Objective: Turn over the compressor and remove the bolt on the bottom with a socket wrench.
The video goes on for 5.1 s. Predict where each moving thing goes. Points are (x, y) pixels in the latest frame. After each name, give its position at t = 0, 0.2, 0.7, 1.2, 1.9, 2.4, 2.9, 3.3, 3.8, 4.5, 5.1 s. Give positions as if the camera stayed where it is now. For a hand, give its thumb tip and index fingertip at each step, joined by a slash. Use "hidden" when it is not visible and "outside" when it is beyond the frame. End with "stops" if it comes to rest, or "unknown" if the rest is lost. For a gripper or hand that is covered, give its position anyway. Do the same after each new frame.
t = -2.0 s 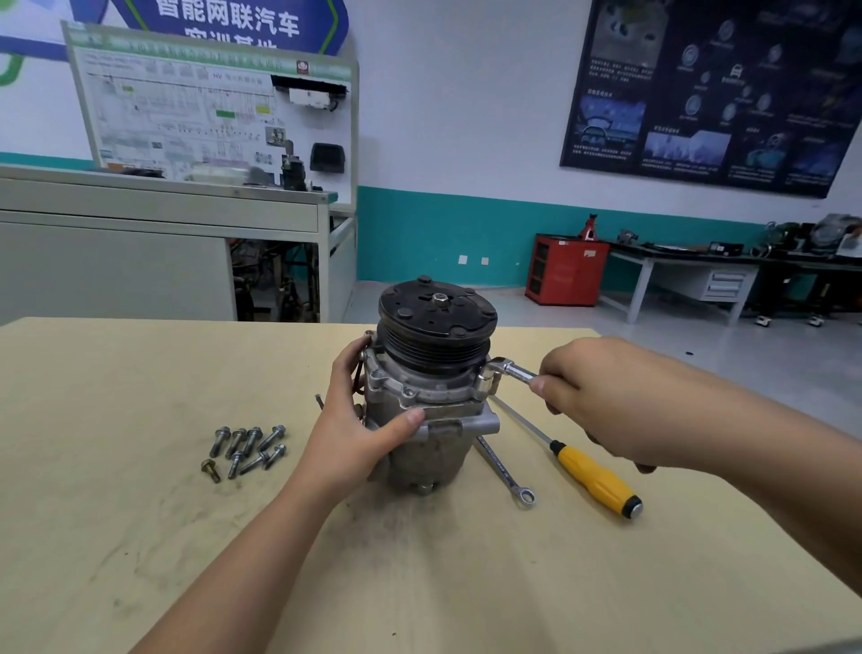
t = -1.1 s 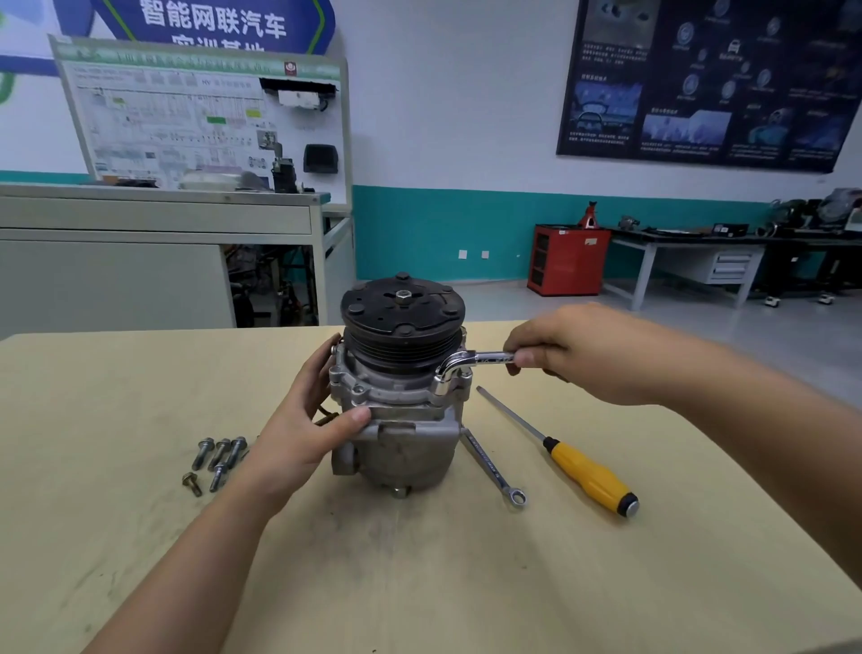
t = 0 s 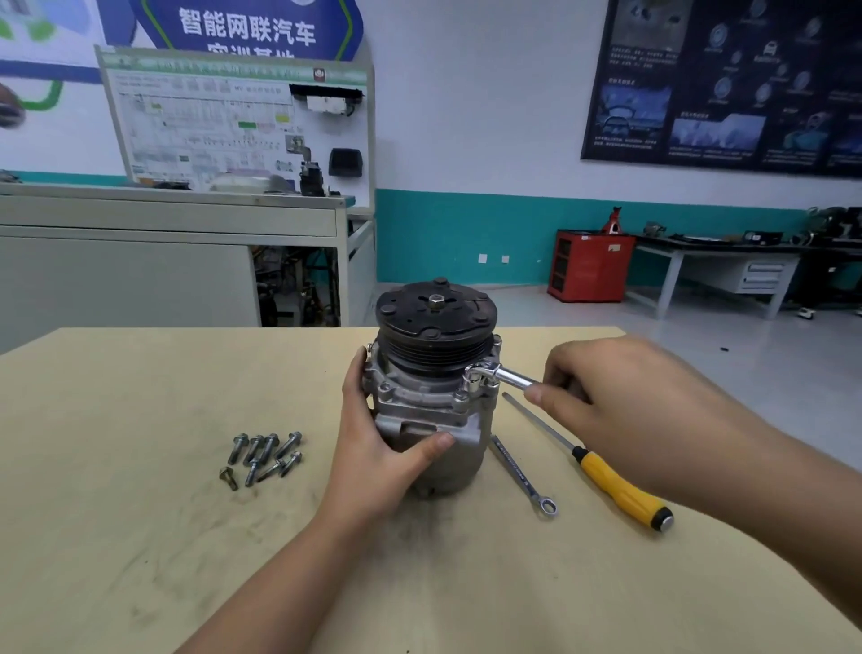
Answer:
chrome L-shaped socket wrench: (527, 384) (517, 386) (499, 396) (526, 385) (507, 347) (511, 283) (465, 285) (465, 282) (463, 290) stops
left hand: (456, 438)/(371, 343) (459, 439)/(374, 341) (456, 439)/(373, 344) (434, 414)/(374, 347) (425, 415)/(372, 346) (428, 417)/(376, 345) (427, 414)/(375, 347) (428, 414)/(374, 347) (426, 400)/(362, 325) (467, 255)/(494, 253) (478, 275)/(475, 283)
right hand: (511, 370)/(541, 395) (500, 368)/(527, 394) (511, 399)/(537, 420) (511, 378)/(526, 392) (512, 328)/(502, 341) (507, 300)/(494, 303) (466, 306)/(451, 278) (460, 303)/(451, 272) (448, 311)/(434, 295) (466, 310)/(439, 299) (460, 350)/(437, 324)

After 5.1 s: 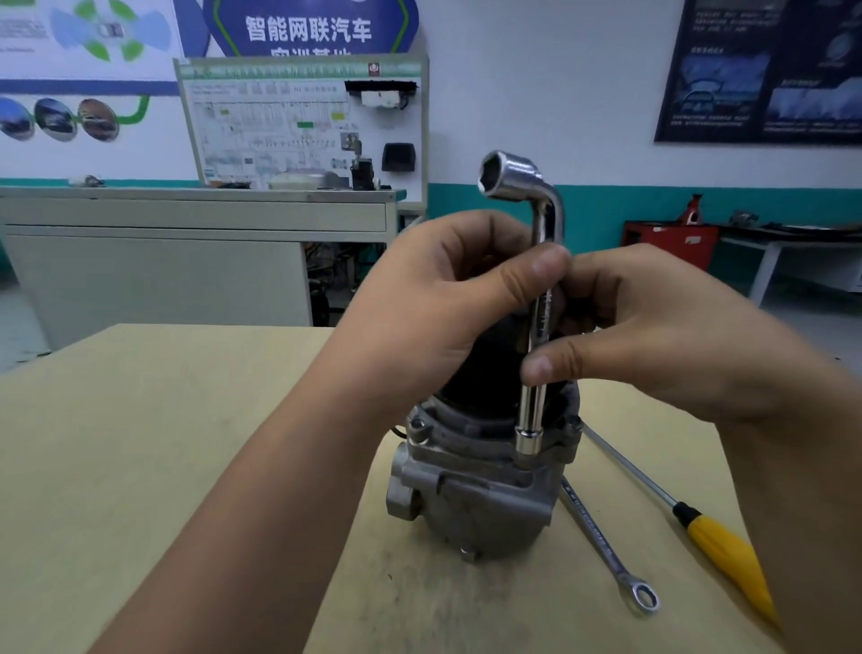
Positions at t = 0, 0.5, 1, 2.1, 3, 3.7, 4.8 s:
left hand: (561, 267)/(554, 280) (549, 266)/(589, 279) (557, 290)/(543, 287) (553, 289)/(520, 283) (558, 292)/(571, 294) (547, 279)/(600, 285) (562, 299)/(592, 287)
right hand: (530, 392)/(492, 340) (539, 374)/(499, 348) (543, 383)/(504, 342) (543, 381)/(494, 322) (543, 363)/(489, 333) (543, 361)/(497, 349) (541, 366)/(499, 341)

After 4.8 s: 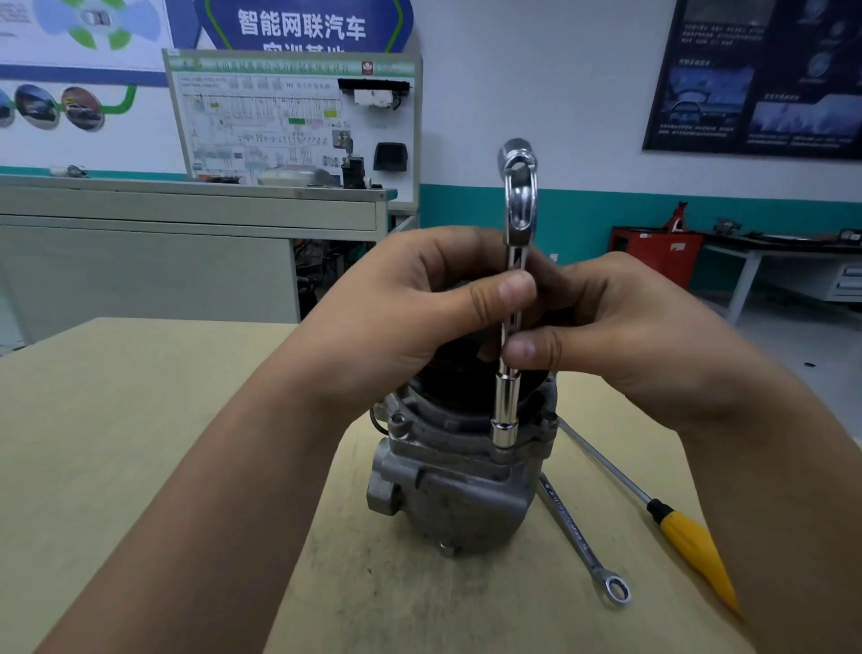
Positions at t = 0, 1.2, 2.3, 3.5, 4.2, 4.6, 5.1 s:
left hand: (538, 298)/(566, 286) (547, 305)/(572, 292) (554, 304)/(569, 290) (521, 265)/(573, 272) (538, 297)/(516, 286) (523, 272)/(577, 283) (542, 304)/(511, 291)
right hand: (516, 361)/(477, 338) (515, 366)/(473, 347) (512, 371)/(468, 343) (519, 349)/(477, 331) (514, 377)/(472, 339) (500, 353)/(471, 343) (515, 371)/(472, 342)

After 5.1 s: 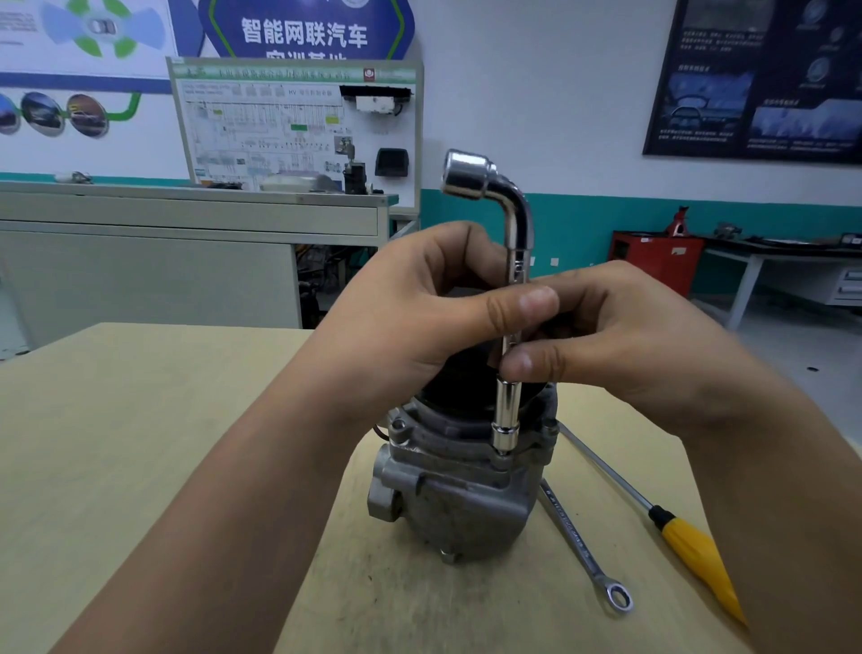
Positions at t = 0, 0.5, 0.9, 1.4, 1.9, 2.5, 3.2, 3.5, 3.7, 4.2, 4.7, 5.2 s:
left hand: (542, 312)/(511, 299) (522, 279)/(577, 293) (549, 317)/(530, 306) (526, 289)/(578, 298) (544, 327)/(526, 306) (533, 300)/(565, 301) (519, 286)/(568, 276) (525, 292)/(564, 303) (538, 307)/(543, 309) (524, 284)/(567, 286) (539, 326)/(528, 303) (513, 282)/(557, 281)
right hand: (514, 380)/(472, 349) (510, 353)/(473, 346) (507, 377)/(475, 349) (511, 360)/(480, 361) (519, 381)/(473, 353) (508, 367)/(468, 348) (520, 366)/(481, 346) (509, 360)/(475, 349) (507, 374)/(468, 345) (523, 369)/(477, 343) (514, 377)/(471, 341) (523, 361)/(484, 347)

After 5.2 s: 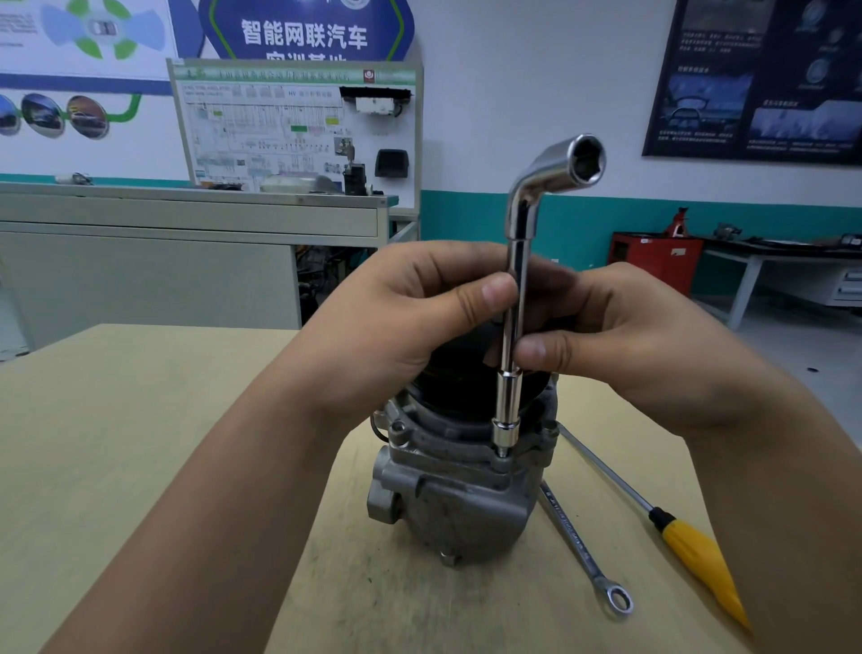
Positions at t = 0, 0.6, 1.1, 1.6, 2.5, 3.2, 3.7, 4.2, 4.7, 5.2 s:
chrome L-shaped socket wrench: (515, 293) (514, 293) (518, 291) (527, 291) (515, 287) (518, 288) (514, 288) (525, 286) (544, 266) (532, 264)
left hand: (513, 284)/(557, 283) (551, 336)/(512, 304) (529, 282)/(557, 303) (531, 289)/(565, 290) (530, 294)/(554, 298) (531, 301)/(508, 302) (524, 288)/(557, 301) (536, 275)/(532, 295) (504, 461)/(501, 438) (516, 419)/(524, 408)
right hand: (523, 363)/(484, 349) (512, 375)/(466, 347) (509, 361)/(464, 334) (522, 367)/(481, 342) (503, 367)/(474, 346) (508, 370)/(469, 345) (513, 346)/(471, 343) (510, 357)/(477, 346) (523, 321)/(499, 338) (525, 306)/(511, 344)

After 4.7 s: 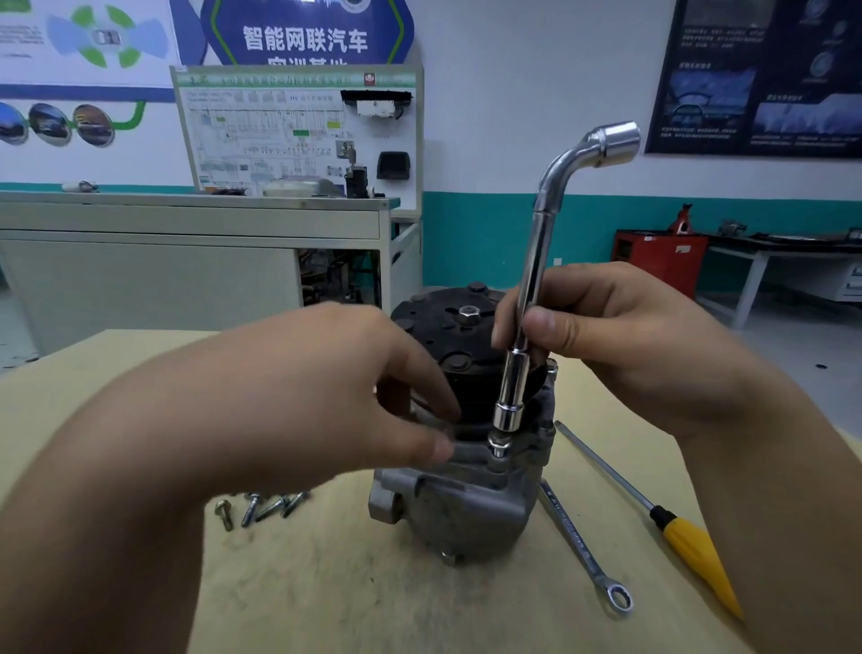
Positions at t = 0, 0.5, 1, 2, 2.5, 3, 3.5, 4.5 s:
grey metal compressor with black pulley: (465, 422) (465, 422) (465, 422) (465, 422) (465, 422) (465, 422) (465, 425) (453, 436)
chrome L-shaped socket wrench: (535, 268) (524, 266) (518, 270) (507, 276) (512, 277) (559, 248) (615, 311) (627, 491)
silver hex bolt: (498, 445) (502, 439) (501, 446) (315, 510) (255, 530) stops
left hand: (496, 459)/(495, 437) (512, 419)/(520, 408) (519, 420)/(546, 405) (281, 486)/(272, 488) (265, 517)/(240, 504) (349, 330)/(339, 331) (510, 471)/(396, 355) (554, 505)/(409, 365)
right hand: (516, 322)/(492, 339) (518, 307)/(505, 345) (515, 311)/(502, 353) (506, 317)/(497, 357) (506, 316)/(497, 356) (540, 272)/(555, 292) (601, 314)/(578, 338) (580, 449)/(580, 484)

